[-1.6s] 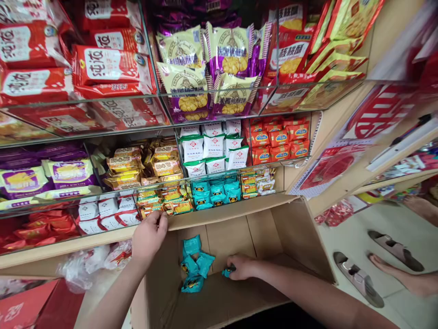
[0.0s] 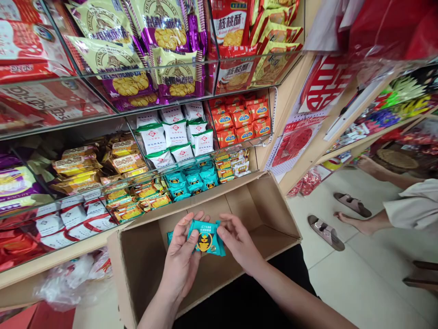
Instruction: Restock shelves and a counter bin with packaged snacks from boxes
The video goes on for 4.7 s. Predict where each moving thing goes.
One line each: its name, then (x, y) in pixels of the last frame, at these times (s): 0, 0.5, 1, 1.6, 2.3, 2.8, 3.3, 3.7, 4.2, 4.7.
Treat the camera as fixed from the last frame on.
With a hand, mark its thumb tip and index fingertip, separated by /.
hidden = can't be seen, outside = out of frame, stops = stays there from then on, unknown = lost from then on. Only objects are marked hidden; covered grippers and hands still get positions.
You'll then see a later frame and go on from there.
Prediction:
teal snack packet: (206, 238) (216, 181) (202, 176) (192, 173) (192, 173) (202, 167) hidden hidden hidden hidden
teal snack packet: (190, 250) (190, 250) (190, 250) (190, 250) (190, 250) (190, 250) (192, 249) (194, 248) (214, 239) (214, 243)
left hand: (197, 230)/(193, 215) (171, 210)/(174, 201) (186, 191)/(183, 178) (186, 194)/(182, 179) (184, 191)/(179, 178) (180, 188)/(181, 176) (193, 258)/(205, 239) (195, 251)/(196, 245) (204, 228)/(207, 232) (200, 225)/(200, 243)
right hand: (220, 230)/(220, 222) (218, 185)/(222, 188) unknown

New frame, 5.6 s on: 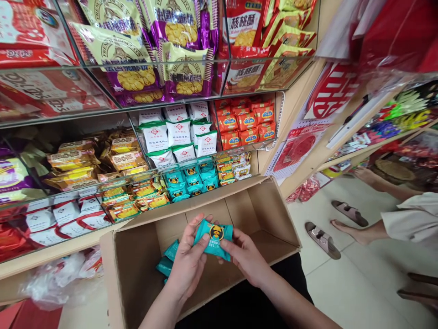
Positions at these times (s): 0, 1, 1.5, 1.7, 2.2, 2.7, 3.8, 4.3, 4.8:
teal snack packet: (215, 239) (197, 181) (197, 166) (198, 165) (198, 165) hidden hidden hidden hidden
teal snack packet: (172, 250) (172, 250) (172, 250) (172, 250) (172, 250) (172, 250) (196, 249) (221, 238) (215, 239)
left hand: (209, 234)/(203, 215) (199, 179)/(195, 181) (199, 161)/(196, 160) unknown
right hand: (225, 240)/(221, 232) (236, 239)/(234, 244) (238, 242)/(237, 246) (239, 241)/(238, 245) (239, 241)/(239, 245) (238, 240)/(239, 245) (232, 247)/(235, 253) (226, 229)/(225, 236) (226, 226)/(227, 241)

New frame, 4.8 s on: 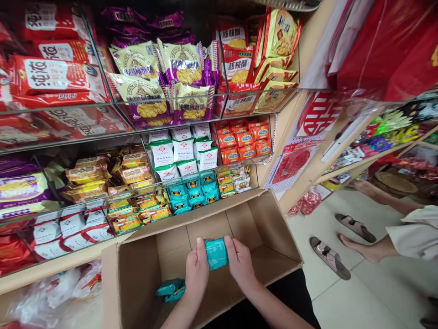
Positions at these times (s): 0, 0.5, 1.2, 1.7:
teal snack packet: (216, 253) (216, 257) (216, 269) (221, 249)
left hand: (204, 238)/(213, 251) (202, 240)/(208, 259) (203, 238)/(215, 235) (220, 255)/(219, 245)
right hand: (227, 238)/(229, 255) (227, 241)/(229, 256) (222, 253)/(220, 246) (233, 239)/(234, 245)

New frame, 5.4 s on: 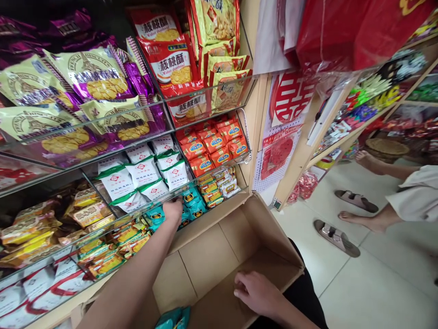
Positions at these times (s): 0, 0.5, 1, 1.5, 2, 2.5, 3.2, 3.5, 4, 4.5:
teal snack packet: (168, 320) (168, 320) (168, 320) hidden hidden hidden (210, 280) (209, 281) (193, 279) (176, 215)
right hand: (238, 291)/(238, 289) (239, 292)/(239, 290) (238, 292)/(237, 289) (239, 293)/(238, 291) (240, 295)/(241, 295) (221, 293)/(222, 285) (212, 260)/(222, 274) (213, 260)/(222, 274) (195, 295)/(202, 282) (175, 223)/(178, 216)

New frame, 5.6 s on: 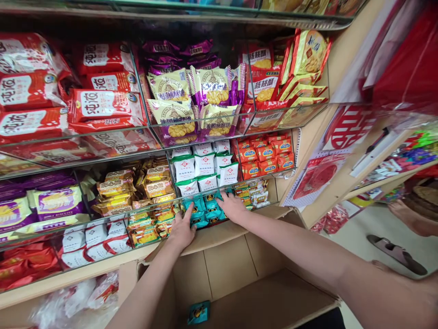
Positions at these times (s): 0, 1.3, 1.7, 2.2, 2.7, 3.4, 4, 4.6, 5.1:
teal snack packet: (213, 200) (225, 195) hidden hidden hidden hidden hidden hidden hidden
teal snack packet: (199, 313) (199, 313) (205, 309) (213, 305) (221, 301) (240, 272) (233, 279) (225, 265) (206, 207)
left hand: (195, 224)/(192, 205) (194, 222)/(193, 210) (211, 275)/(218, 275) unknown
right hand: (225, 203)/(217, 200) (230, 210)/(228, 207) (243, 285)/(237, 285) (252, 293)/(245, 294) (243, 301)/(238, 287) (249, 252)/(251, 269) (248, 275)/(241, 272) (235, 265)/(233, 269) (256, 274)/(260, 283)

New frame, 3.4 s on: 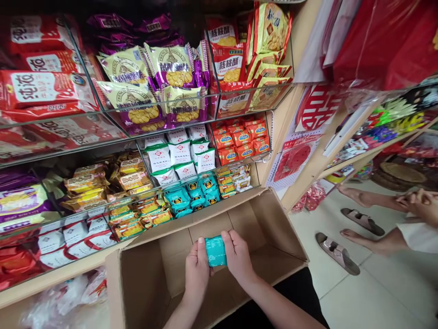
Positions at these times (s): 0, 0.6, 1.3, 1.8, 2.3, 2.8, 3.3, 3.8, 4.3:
teal snack packet: (216, 251) (208, 257) (201, 245) (186, 196) (193, 201) (202, 206) (206, 209) (174, 194) (175, 193)
left hand: (207, 238)/(210, 250) (203, 245)/(203, 232) (202, 252)/(203, 247) (179, 195)/(183, 194) unknown
right hand: (225, 233)/(228, 248) (222, 253)/(218, 252) (210, 245)/(210, 249) (232, 252)/(236, 259) (242, 257)/(246, 264) (237, 250)/(235, 249) (208, 214)/(206, 212) (219, 236)/(220, 241) (240, 251)/(241, 256)

